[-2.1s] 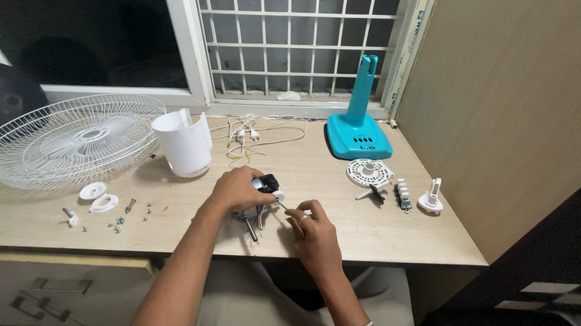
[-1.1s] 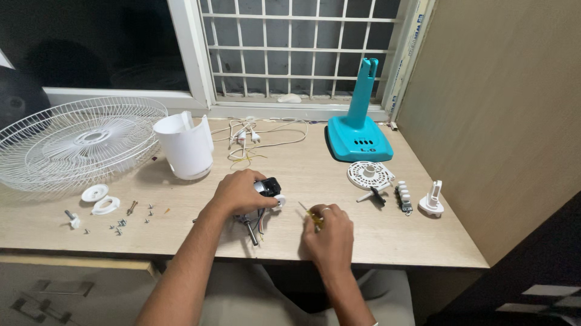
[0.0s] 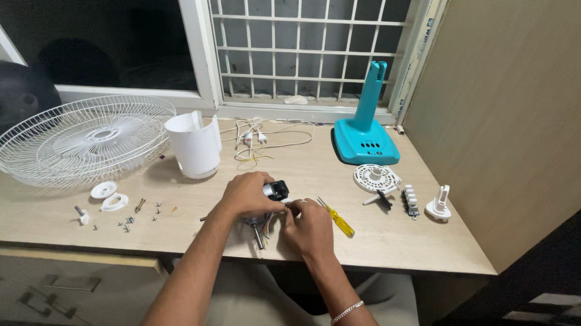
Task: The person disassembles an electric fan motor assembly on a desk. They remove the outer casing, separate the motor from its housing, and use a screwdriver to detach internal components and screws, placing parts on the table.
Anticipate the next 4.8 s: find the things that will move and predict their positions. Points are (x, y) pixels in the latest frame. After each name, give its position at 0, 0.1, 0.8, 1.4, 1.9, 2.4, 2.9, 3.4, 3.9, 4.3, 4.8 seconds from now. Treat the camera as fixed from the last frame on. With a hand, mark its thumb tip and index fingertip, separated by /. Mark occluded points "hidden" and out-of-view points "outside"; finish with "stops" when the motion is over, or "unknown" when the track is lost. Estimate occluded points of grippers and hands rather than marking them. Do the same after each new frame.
left hand: (281, 212)/(271, 190) (281, 212)/(272, 190) (280, 213)/(272, 190) (280, 212)/(272, 190) (281, 212)/(273, 190) (280, 212)/(272, 190) (279, 212)/(272, 190) (279, 213)/(272, 190) (283, 214)/(274, 191) (280, 209)/(278, 187) (280, 203)/(284, 167)
right hand: (287, 209)/(288, 206) (286, 209)/(287, 206) (283, 214)/(287, 207) (284, 210)/(288, 206) (282, 211)/(288, 207) (285, 212)/(287, 207) (285, 212)/(288, 208) (285, 213)/(287, 208) (291, 210)/(296, 208) (305, 203)/(306, 204) (301, 207)/(302, 207)

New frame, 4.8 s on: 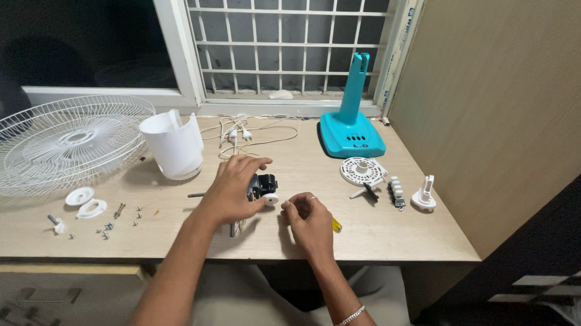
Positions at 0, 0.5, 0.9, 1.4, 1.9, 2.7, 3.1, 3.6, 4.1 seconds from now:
left hand: (265, 202)/(267, 165) (276, 209)/(282, 192) (281, 212)/(284, 203) (283, 208)/(281, 200) (240, 213)/(233, 201) (127, 229)/(104, 212) (123, 227)/(106, 214) (228, 205)/(208, 196) (266, 210)/(258, 196)
right hand: (287, 204)/(288, 204) (287, 208)/(291, 205) (286, 210)/(289, 204) (289, 207)/(290, 202) (264, 221)/(259, 214) (193, 250)/(174, 227) (195, 255)/(176, 229) (263, 236)/(256, 230) (279, 206)/(281, 194)

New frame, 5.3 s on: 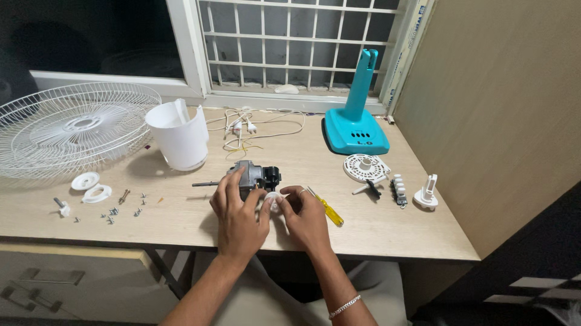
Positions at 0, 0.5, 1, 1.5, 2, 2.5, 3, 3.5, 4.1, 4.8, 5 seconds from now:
yellow screwdriver: (327, 208) (327, 208) (327, 208) (327, 208) (327, 208) (327, 208) (327, 208) (313, 193) (313, 194) (325, 194) (322, 196)
grey fan motor with black gearbox: (251, 178) (250, 179) (250, 179) (250, 179) (250, 179) (250, 179) (250, 179) (251, 180) (269, 181) stops
small white plastic crank wheel: (273, 201) (278, 198) (284, 200) (290, 201) (379, 210) (392, 210) (386, 207) stops
left hand: (271, 200)/(262, 196) (278, 206)/(270, 192) (282, 214)/(280, 201) (285, 219)/(286, 203) (376, 224)/(380, 194) (387, 224)/(389, 182) (324, 192)/(323, 177) (272, 193)/(242, 170) (260, 190)/(265, 165) (267, 195)/(267, 188) (266, 195)/(267, 185)
right hand: (279, 199)/(282, 193) (286, 195)/(286, 194) (292, 203)/(291, 198) (293, 210)/(297, 197) (383, 211)/(386, 205) (391, 213)/(396, 206) (338, 206)/(345, 198) (318, 201)/(317, 192) (315, 201)/(315, 188) (323, 195)/(323, 187) (323, 198)/(322, 191)

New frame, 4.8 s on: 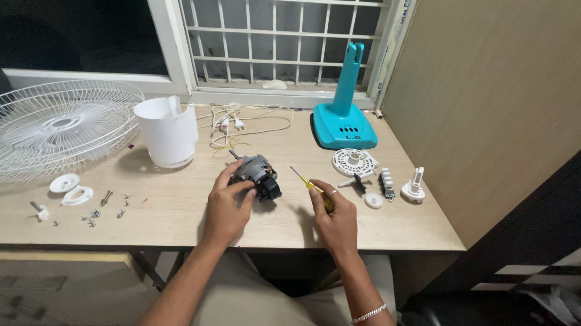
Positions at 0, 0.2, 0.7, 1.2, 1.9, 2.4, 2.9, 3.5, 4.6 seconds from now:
yellow screwdriver: (312, 188) (309, 191) (280, 202) (277, 203) stops
right hand: (311, 190)/(311, 182) (311, 193)/(310, 186) (278, 207)/(281, 197) (274, 206)/(277, 194) (272, 207)/(275, 195) (272, 202)/(277, 197) (270, 202)/(275, 198) (273, 202)/(277, 197) (269, 205)/(276, 193)

